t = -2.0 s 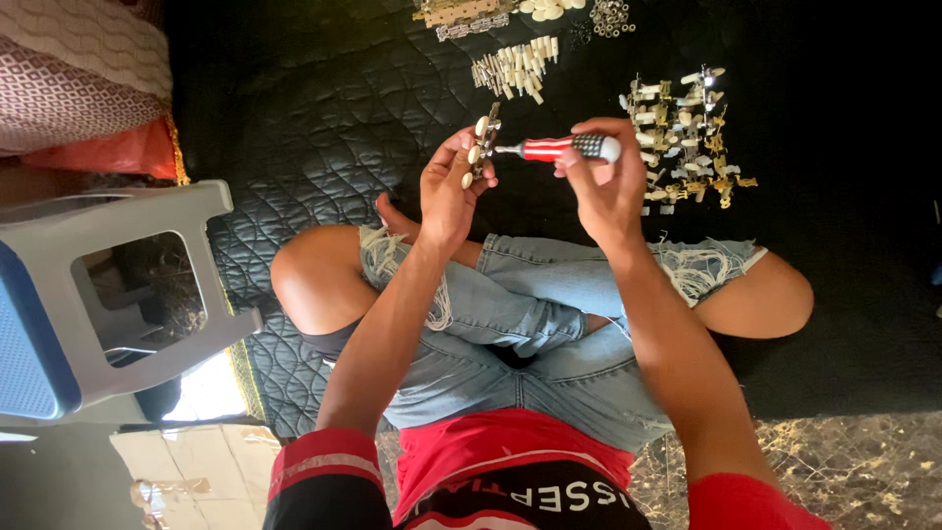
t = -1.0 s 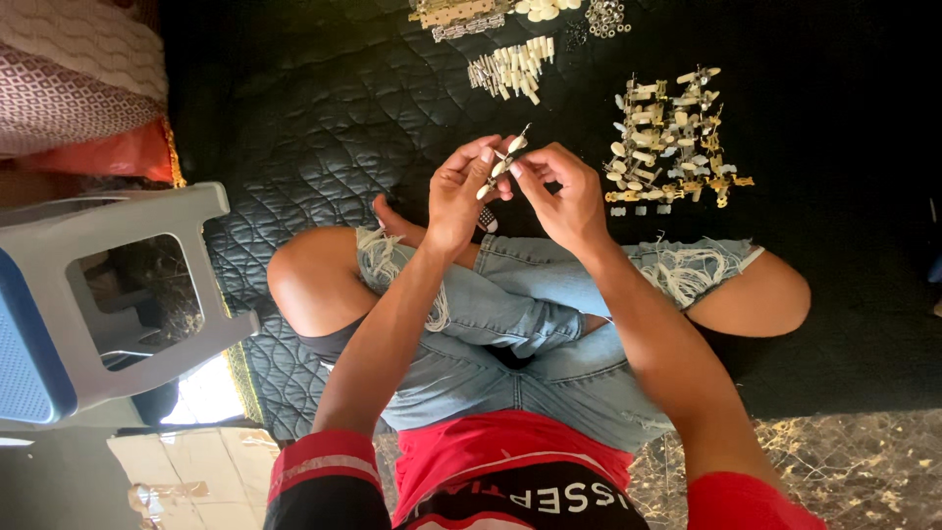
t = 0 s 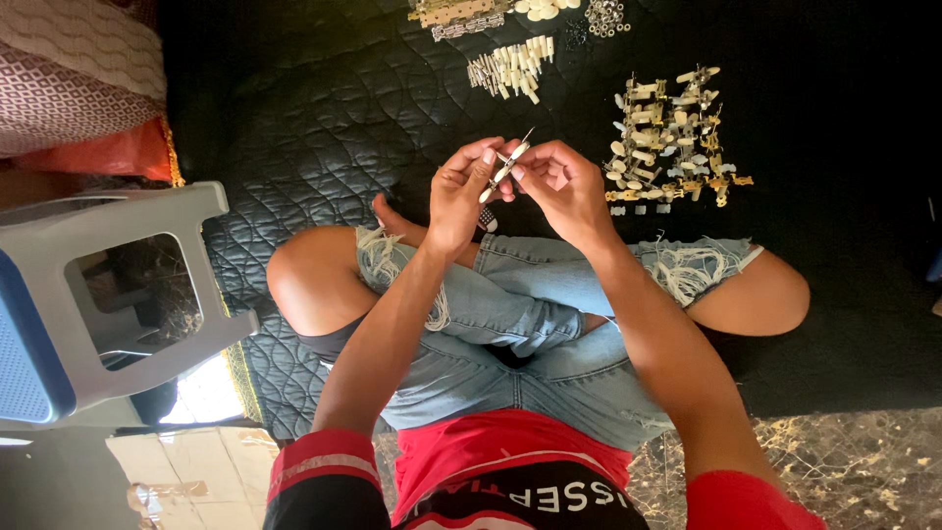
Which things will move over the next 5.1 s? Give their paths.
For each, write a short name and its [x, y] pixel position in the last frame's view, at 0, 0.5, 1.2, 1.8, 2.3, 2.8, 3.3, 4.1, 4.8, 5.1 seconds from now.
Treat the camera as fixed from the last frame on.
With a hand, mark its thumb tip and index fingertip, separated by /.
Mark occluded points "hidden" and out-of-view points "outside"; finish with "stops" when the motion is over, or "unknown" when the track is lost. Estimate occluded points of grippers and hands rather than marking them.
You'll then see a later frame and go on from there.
guitar tuner strip with three white knobs: [505, 166] [503, 168] [509, 170] [485, 149] [480, 144] [479, 146] [501, 163] [522, 183] [514, 153] [540, 161]
left hand: [490, 153]/[500, 139] [489, 151]/[500, 139] [493, 154]/[501, 142] [465, 139]/[476, 128] [458, 138]/[469, 123] [461, 136]/[473, 122] [493, 145]/[501, 134] [518, 177]/[519, 148] [503, 164]/[494, 114] [520, 182]/[524, 126]
right hand: [512, 174]/[516, 162] [516, 171]/[522, 159] [517, 175]/[520, 166] [581, 83]/[593, 74] [616, 0]/outside [581, 37]/[583, 20] [510, 145]/[505, 130] [502, 115]/[503, 100] [530, 160]/[558, 126] [545, 160]/[548, 156]

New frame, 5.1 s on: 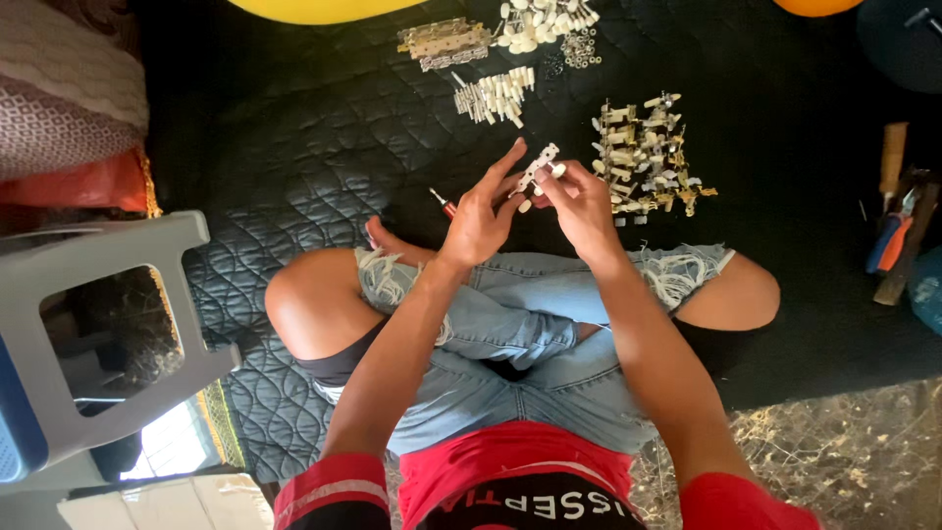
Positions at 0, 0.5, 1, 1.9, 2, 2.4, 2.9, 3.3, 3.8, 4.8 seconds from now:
stars-and-stripes screwdriver: [449, 209] [449, 209] [478, 232] [548, 165] [544, 164] [543, 165] [533, 179] [531, 184] [534, 184] [548, 175]
guitar tuner strip with three white knobs: [536, 177] [540, 166] [496, 156] [475, 172] [476, 172] [479, 176] [479, 174] [480, 178] [483, 179] [488, 183]
left hand: [520, 197]/[524, 144] [520, 180]/[524, 170] [482, 158]/[490, 154] [453, 151]/[467, 158] [454, 151]/[472, 156] [460, 152]/[479, 159] [463, 156]/[473, 164] [465, 155]/[476, 168] [470, 155]/[481, 167] [475, 167]/[487, 165]
right hand: [539, 175]/[541, 173] [545, 162]/[541, 162] [474, 246]/[476, 222] [588, 162]/[570, 152] [577, 164]/[561, 151] [573, 169]/[561, 154] [551, 182]/[551, 166] [540, 195]/[546, 176] [539, 191]/[558, 160] [549, 183]/[570, 153]

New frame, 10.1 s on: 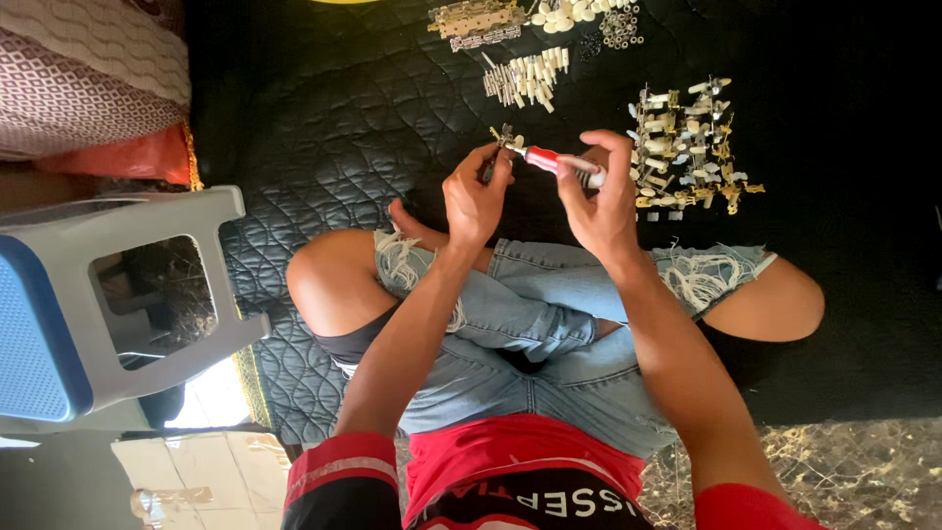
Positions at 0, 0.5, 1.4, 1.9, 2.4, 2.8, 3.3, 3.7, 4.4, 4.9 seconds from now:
stars-and-stripes screwdriver: [553, 162] [554, 158] [465, 176] stops
guitar tuner strip with three white knobs: [500, 155] [501, 153] [517, 163] [398, 129] [346, 124] [343, 125] [344, 123] [351, 121] [361, 118] [365, 117]
left hand: [503, 154]/[506, 148] [502, 151]/[502, 144] [513, 158]/[521, 158] [384, 124]/[400, 110] [330, 122]/[343, 107] [326, 122]/[342, 110] [327, 121]/[341, 106] [335, 119]/[350, 103] [344, 117]/[360, 99] [350, 113]/[366, 99]
right hand: [567, 166]/[585, 137] [565, 173]/[574, 149] [566, 156]/[562, 144] [545, 166]/[541, 161] [515, 204]/[525, 160] [487, 204]/[503, 157] [504, 167]/[498, 138] [541, 132]/[542, 133] [600, 74]/[594, 68] [587, 91]/[581, 78]

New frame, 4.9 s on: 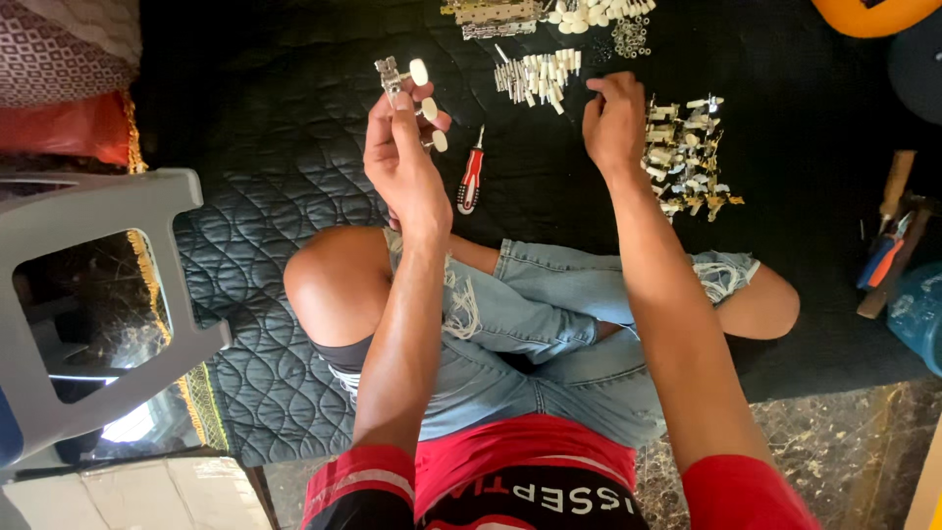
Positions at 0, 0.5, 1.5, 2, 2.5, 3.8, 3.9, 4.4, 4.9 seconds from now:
guitar tuner strip with three white knobs: [412, 106] [421, 106] [559, 165] [580, 193] [528, 140] [457, 118] [460, 116] stops
left hand: [398, 100]/[412, 85] [409, 98]/[425, 85] [573, 170]/[577, 163] [587, 198]/[594, 195] [528, 134]/[539, 137] [444, 104]/[461, 103] [447, 104]/[464, 100] stops
right hand: [594, 95]/[589, 82] [562, 112]/[553, 99] [618, 143]/[599, 110] [605, 154]/[605, 136] [590, 178]/[591, 176] [616, 74]/[626, 71] [621, 71]/[629, 69] [614, 78]/[611, 65] [561, 82]/[558, 77]

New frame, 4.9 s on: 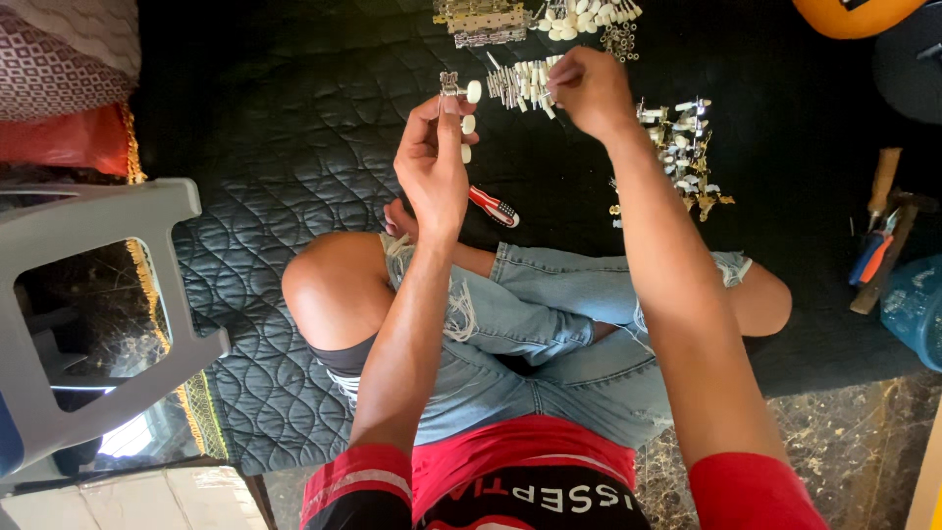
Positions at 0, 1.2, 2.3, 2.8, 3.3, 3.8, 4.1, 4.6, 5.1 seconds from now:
stars-and-stripes screwdriver: [487, 203] [520, 215] [642, 155] [658, 148] [593, 157] [584, 165] [577, 168] [575, 166] [638, 155]
guitar tuner strip with three white knobs: [458, 118] [538, 159] [527, 152] [528, 158] [526, 157] [531, 151] [539, 151] [541, 152] [542, 162]
left hand: [445, 105]/[462, 102] [540, 145]/[537, 129] [515, 142]/[520, 116] [527, 148]/[529, 125] [527, 150]/[524, 126] [528, 144]/[527, 122] [533, 147]/[535, 120] [538, 151]/[537, 125] [535, 154]/[537, 133]
right hand: [553, 87]/[550, 82] [516, 219]/[517, 199] [626, 162]/[635, 141] [639, 155]/[645, 140] [583, 179]/[592, 166] [572, 188]/[586, 163] [563, 190]/[577, 168] [559, 194]/[581, 172] [591, 175]/[588, 144]

